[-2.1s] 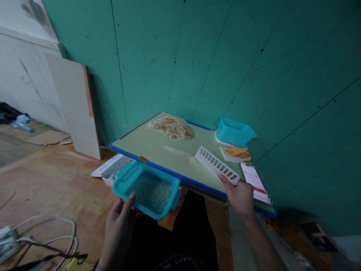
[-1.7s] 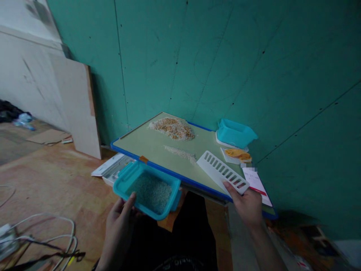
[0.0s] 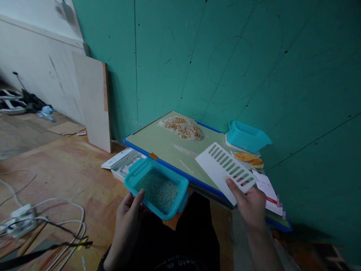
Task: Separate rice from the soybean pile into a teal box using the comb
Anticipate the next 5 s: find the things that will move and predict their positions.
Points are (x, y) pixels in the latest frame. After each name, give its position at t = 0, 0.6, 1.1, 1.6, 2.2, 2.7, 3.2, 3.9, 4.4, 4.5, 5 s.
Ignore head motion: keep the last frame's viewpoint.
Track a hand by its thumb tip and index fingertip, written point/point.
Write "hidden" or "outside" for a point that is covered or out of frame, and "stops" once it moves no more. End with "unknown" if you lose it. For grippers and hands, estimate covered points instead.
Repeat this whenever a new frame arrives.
teal plastic box with rice: (157, 187) (167, 189) (161, 185) stops
white slotted plastic comb: (225, 172) (214, 172) (195, 166) (186, 151) (180, 155) (244, 173) (220, 163) (192, 145) (191, 144) (190, 144) (187, 147)
left hand: (146, 191)/(144, 193) (156, 187)/(154, 186) (149, 184)/(149, 188) (147, 181)/(144, 189) (149, 183)/(148, 189) (150, 185)/(148, 191) (151, 184)/(150, 185) stops
right hand: (226, 178)/(226, 176) (217, 178)/(216, 176) (198, 170)/(198, 168) (189, 156)/(189, 158) (184, 159)/(186, 155) (248, 178)/(250, 174) (225, 168)/(224, 166) (194, 150)/(195, 153) (195, 150)/(195, 152) (194, 150)/(195, 152) (191, 152)/(190, 153)

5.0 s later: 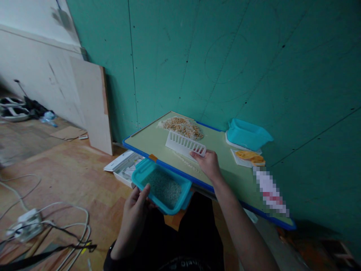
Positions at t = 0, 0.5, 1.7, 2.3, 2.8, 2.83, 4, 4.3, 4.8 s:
white slotted plastic comb: (186, 147) (186, 148) (225, 174) (201, 167) (200, 156) (198, 156) (230, 163) (244, 173) (212, 156)
right hand: (190, 152)/(190, 153) (191, 153)/(191, 155) (231, 179)/(237, 169) (205, 169)/(211, 162) (204, 160)/(210, 157) (203, 159)/(208, 156) (234, 170)/(240, 164) (247, 178)/(254, 175) (216, 162)/(220, 162)

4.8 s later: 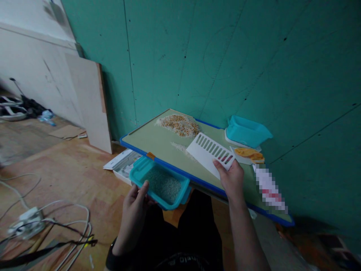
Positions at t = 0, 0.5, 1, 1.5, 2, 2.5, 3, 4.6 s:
white slotted plastic comb: (210, 154) (185, 145) (220, 169) (209, 169) (205, 166) (193, 157) (192, 149) hidden
right hand: (214, 160)/(219, 159) (189, 150)/(194, 149) (224, 171)/(230, 164) (212, 172)/(217, 168) (209, 171)/(214, 164) (197, 160)/(202, 158) (195, 152)/(201, 153) unknown

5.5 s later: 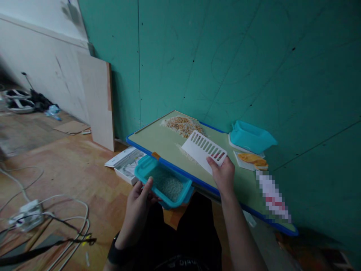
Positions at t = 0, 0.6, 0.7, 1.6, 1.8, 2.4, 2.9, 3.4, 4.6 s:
white slotted plastic comb: (204, 151) (192, 148) (207, 153) (202, 161) (206, 159) (190, 155) (185, 148) (178, 151) (220, 156)
right hand: (208, 156)/(212, 156) (199, 154)/(203, 153) (211, 159)/(215, 157) (208, 165)/(212, 160) (210, 162)/(214, 159) (196, 158)/(200, 155) (190, 151)/(194, 149) (183, 153)/(187, 150) (223, 159)/(227, 155)

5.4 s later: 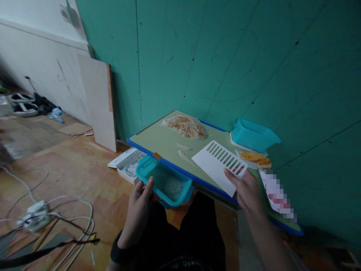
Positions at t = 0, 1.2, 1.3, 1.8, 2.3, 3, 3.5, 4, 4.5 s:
teal plastic box with rice: (164, 182) (162, 182) (163, 181) (163, 181) (162, 181) (162, 181) (161, 180) (158, 179) (157, 179)
white slotted plastic comb: (219, 166) (209, 156) (208, 155) (184, 153) (184, 152) (199, 144) (177, 147) (175, 149) (172, 142)
left hand: (155, 180)/(154, 182) (152, 177)/(153, 182) (152, 177)/(152, 181) (152, 177)/(152, 181) (151, 177)/(151, 179) (151, 175)/(150, 179) (149, 175)/(149, 178) (148, 174)/(146, 180) (146, 173)/(145, 178)

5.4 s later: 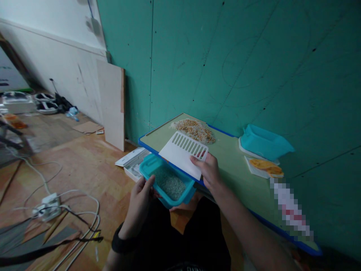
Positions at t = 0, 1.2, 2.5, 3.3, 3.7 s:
white slotted plastic comb: (184, 154) (199, 153) (222, 143) (209, 139) (199, 140)
left hand: (157, 175)/(155, 182) (157, 178)/(156, 184) (157, 188)/(156, 192) (156, 187)/(154, 193) (160, 184)/(158, 189)
right hand: (189, 157)/(193, 154) (208, 158)/(210, 153) (228, 147)/(230, 145) (215, 142)/(217, 140) (206, 143)/(207, 141)

